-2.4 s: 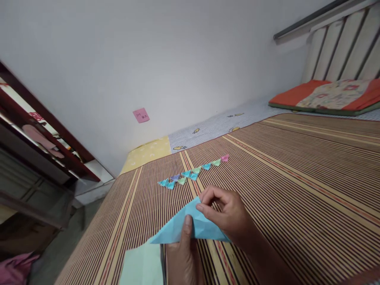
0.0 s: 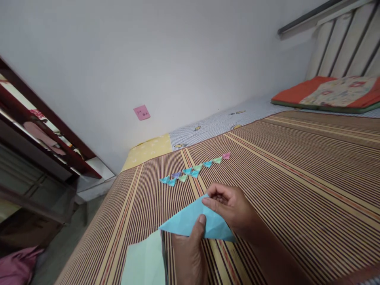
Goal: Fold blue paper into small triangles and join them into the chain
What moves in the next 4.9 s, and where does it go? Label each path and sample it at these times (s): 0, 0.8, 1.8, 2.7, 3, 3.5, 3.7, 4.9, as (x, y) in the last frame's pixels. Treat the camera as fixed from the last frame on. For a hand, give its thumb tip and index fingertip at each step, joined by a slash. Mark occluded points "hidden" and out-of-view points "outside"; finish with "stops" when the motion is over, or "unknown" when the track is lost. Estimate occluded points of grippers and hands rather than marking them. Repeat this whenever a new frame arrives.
blue origami paper sheet: (198, 220) (175, 218) (210, 251) (199, 217) (198, 217) (203, 212) (209, 217) (201, 226)
left hand: (201, 213)/(186, 199) (173, 211)/(171, 208) (209, 239)/(211, 233) (190, 212)/(190, 219) (188, 212)/(188, 214) (197, 213)/(195, 217) (203, 213)/(201, 217) (192, 212)/(192, 212)
right hand: (203, 199)/(210, 206) (204, 228)/(211, 234) (207, 227)/(212, 235) (196, 196)/(207, 213) (220, 174)/(211, 182) (200, 194)/(201, 203) (210, 184)/(203, 189) (193, 208)/(195, 208)

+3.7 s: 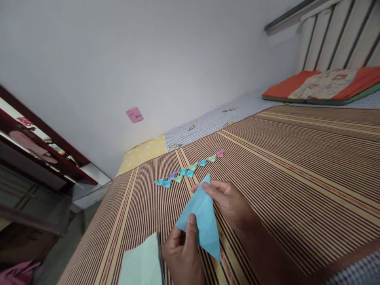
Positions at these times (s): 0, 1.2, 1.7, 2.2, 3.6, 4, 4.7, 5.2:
blue origami paper sheet: (201, 217) (194, 227) (192, 229) (192, 213) (173, 219) (169, 217) (171, 213) (171, 213)
left hand: (195, 213)/(195, 218) (185, 213)/(186, 213) (181, 215)/(184, 216) (165, 215)/(175, 208) (175, 219)/(166, 208) (178, 217)/(170, 201) (178, 213)/(181, 214) (182, 214)/(184, 221)
right hand: (200, 184)/(195, 189) (185, 209)/(188, 209) (183, 209)/(187, 211) (192, 192)/(191, 192) (189, 217)/(177, 214) (186, 214)/(187, 219) (186, 206)/(194, 213) (187, 202)/(196, 211)

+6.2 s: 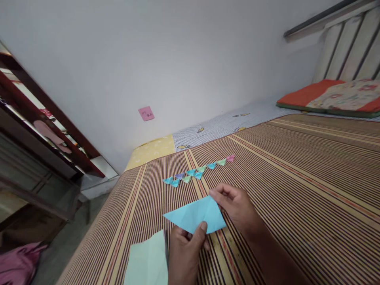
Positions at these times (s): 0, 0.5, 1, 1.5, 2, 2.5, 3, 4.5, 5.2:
blue origami paper sheet: (199, 216) (183, 213) (198, 209) (195, 207) (217, 238) (191, 223) (189, 213) (198, 217) (208, 224)
left hand: (206, 219)/(202, 235) (193, 217)/(189, 237) (202, 219)/(201, 229) (197, 214)/(213, 229) (211, 222)/(215, 223) (186, 214)/(186, 218) (188, 215)/(188, 206) (203, 218)/(202, 215) (209, 220)/(210, 218)
right hand: (210, 189)/(215, 201) (200, 209)/(211, 219) (207, 198)/(212, 205) (210, 198)/(212, 202) (215, 208)/(210, 196) (201, 225)/(190, 222) (200, 215)/(204, 219) (203, 206)/(206, 204) (205, 210)/(214, 214)

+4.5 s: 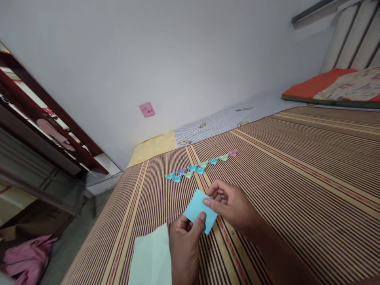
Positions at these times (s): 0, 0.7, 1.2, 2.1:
blue origami paper sheet: (201, 211) (211, 218) (211, 222) (196, 218)
left hand: (205, 212)/(204, 209) (211, 214)/(212, 212) (211, 213)/(210, 216) (194, 212)/(194, 209)
right hand: (205, 200)/(208, 198) (207, 204)/(216, 208) (206, 203)/(209, 211) (199, 208)/(210, 219)

